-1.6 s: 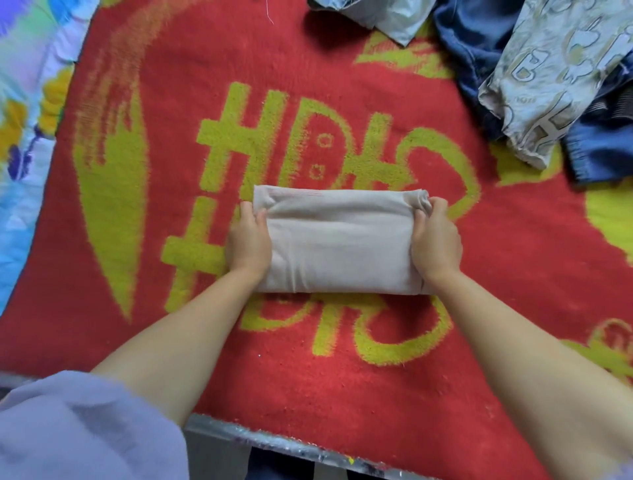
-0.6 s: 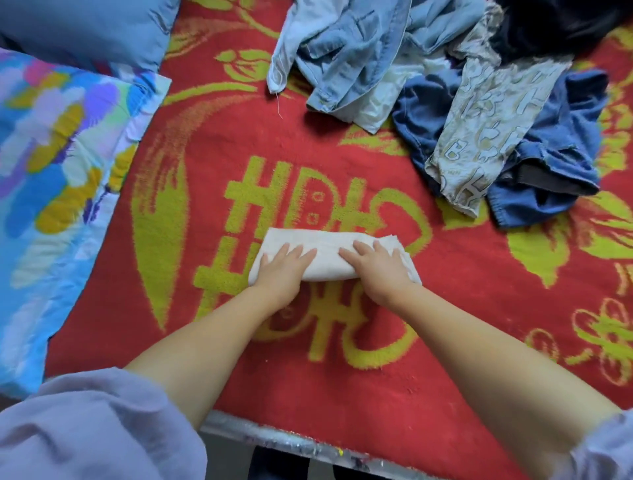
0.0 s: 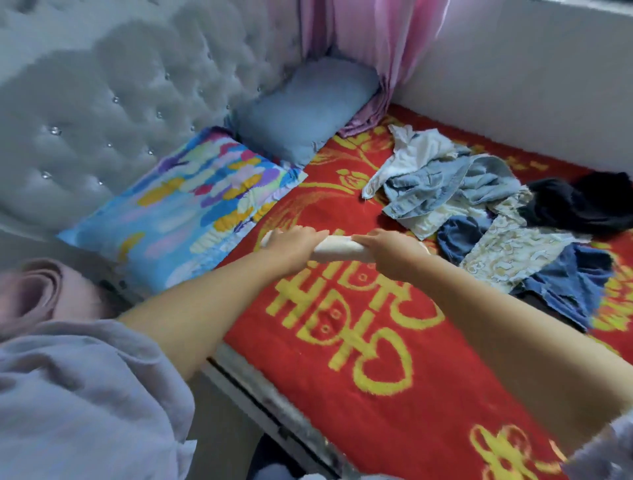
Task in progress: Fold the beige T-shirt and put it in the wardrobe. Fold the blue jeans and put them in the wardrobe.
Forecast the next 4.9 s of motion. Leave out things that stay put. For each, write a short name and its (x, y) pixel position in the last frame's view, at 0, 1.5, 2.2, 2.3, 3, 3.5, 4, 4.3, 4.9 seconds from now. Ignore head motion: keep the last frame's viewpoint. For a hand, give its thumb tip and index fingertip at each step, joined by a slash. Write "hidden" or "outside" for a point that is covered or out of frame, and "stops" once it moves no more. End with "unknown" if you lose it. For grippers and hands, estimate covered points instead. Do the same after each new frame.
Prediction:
beige T-shirt: (338, 247) outside outside outside outside outside outside outside hidden
left hand: (299, 252)/(325, 231) outside outside outside outside outside outside outside outside
right hand: (379, 257)/(354, 242) outside outside outside outside outside outside outside outside

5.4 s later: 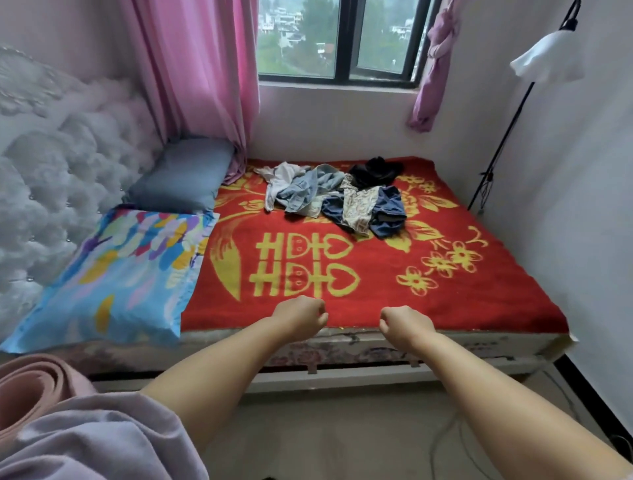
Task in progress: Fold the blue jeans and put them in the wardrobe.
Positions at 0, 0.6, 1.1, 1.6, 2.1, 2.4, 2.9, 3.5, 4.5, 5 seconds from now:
blue jeans: (386, 210) (386, 210) (386, 210) (386, 210) (388, 212) (385, 222) (383, 203) (288, 167) (359, 264) (370, 266)
left hand: (326, 310)/(320, 316) (354, 229)/(348, 235) (378, 237)/(376, 243) (378, 230)/(376, 218) (375, 215)/(375, 214) (376, 238)/(372, 240) (375, 197)/(370, 205) (284, 100)/(284, 104) (421, 284)/(401, 280) (443, 280)/(429, 272)
right hand: (382, 317)/(385, 326) (391, 239)/(389, 245) (406, 243)/(403, 249) (392, 253)/(391, 254) (392, 254)/(391, 254) (392, 256)/(394, 253) (383, 187)/(383, 186) (278, 100)/(275, 98) (408, 252)/(416, 255) (424, 254)/(428, 251)

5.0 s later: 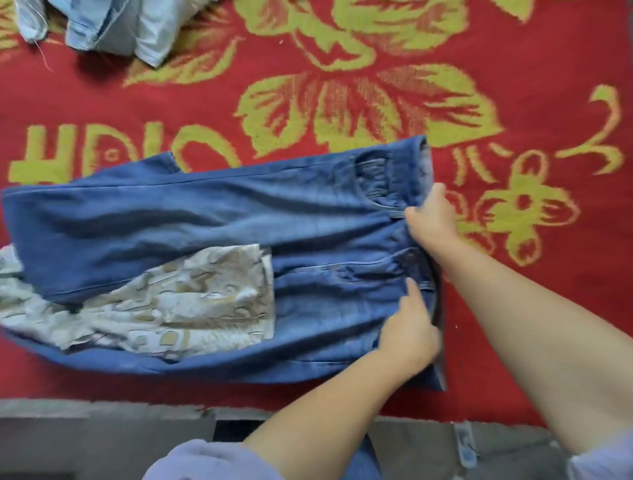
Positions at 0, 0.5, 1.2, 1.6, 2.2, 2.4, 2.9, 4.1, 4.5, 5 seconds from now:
blue jeans: (272, 233) (283, 222) (283, 222) (283, 222) (239, 226) (231, 230) (232, 231) (192, 246) (172, 228) (158, 245)
beige letter-print garment: (168, 307) (168, 307) outside outside outside outside (182, 25) stops
left hand: (425, 324)/(405, 276) (220, 293)/(227, 259) outside outside outside outside (37, 200)/(48, 166) (24, 189)/(36, 170) outside outside
right hand: (415, 208)/(429, 198) (288, 248)/(292, 207) (68, 281)/(80, 287) outside outside outside (127, 67)/(136, 48) (139, 188)/(142, 185) (115, 272)/(109, 264) (92, 339)/(80, 317)

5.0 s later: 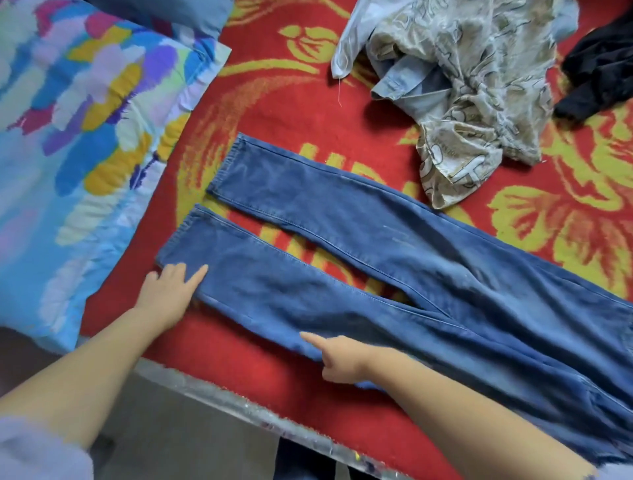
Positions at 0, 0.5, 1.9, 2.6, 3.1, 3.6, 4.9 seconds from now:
blue jeans: (435, 312) (418, 300) (439, 334) (428, 333) (464, 352) (510, 403) (387, 357)
left hand: (182, 286)/(205, 259) (315, 276)/(321, 267) (415, 469)/(429, 452) (486, 364)/(485, 333) (485, 245)/(482, 242) (505, 368)/(498, 360) (231, 254)/(248, 237)
right hand: (328, 365)/(303, 333) (413, 322)/(421, 321) outside outside outside outside (329, 333)/(330, 323)

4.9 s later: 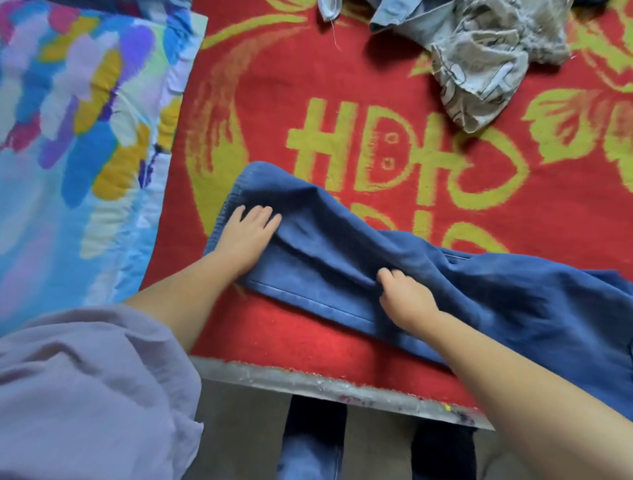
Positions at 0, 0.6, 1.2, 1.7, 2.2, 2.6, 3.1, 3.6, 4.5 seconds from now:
blue jeans: (455, 297) (461, 297) (416, 298) (428, 293) (519, 312) (513, 318) (598, 327) (617, 349) outside
left hand: (261, 230)/(274, 210) (211, 256)/(211, 249) (210, 220)/(196, 228) (233, 223)/(240, 195) (369, 285)/(358, 240) (340, 277)/(317, 255) (442, 280)/(443, 251) (476, 308)/(448, 278) outside
right hand: (384, 289)/(381, 279) (359, 297)/(349, 284) (395, 239)/(391, 223) (283, 297)/(296, 263) (428, 278)/(430, 287) (401, 308)/(429, 276) (445, 267)/(429, 259) (612, 326)/(605, 326) outside

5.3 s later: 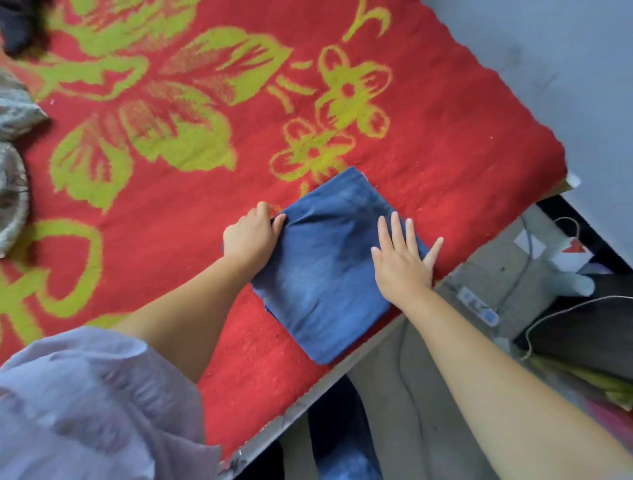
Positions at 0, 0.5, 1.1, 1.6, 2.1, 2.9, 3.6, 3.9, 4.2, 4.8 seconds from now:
blue jeans: (331, 265) (331, 266) (339, 257) (336, 253) outside hidden hidden outside outside outside
left hand: (279, 213)/(263, 212) (343, 230)/(352, 198) (254, 287)/(296, 275) (280, 263)/(313, 246) outside unknown
right hand: (377, 247)/(386, 216) (377, 241)/(392, 216) (293, 324)/(314, 285) (336, 306)/(330, 260) outside unknown

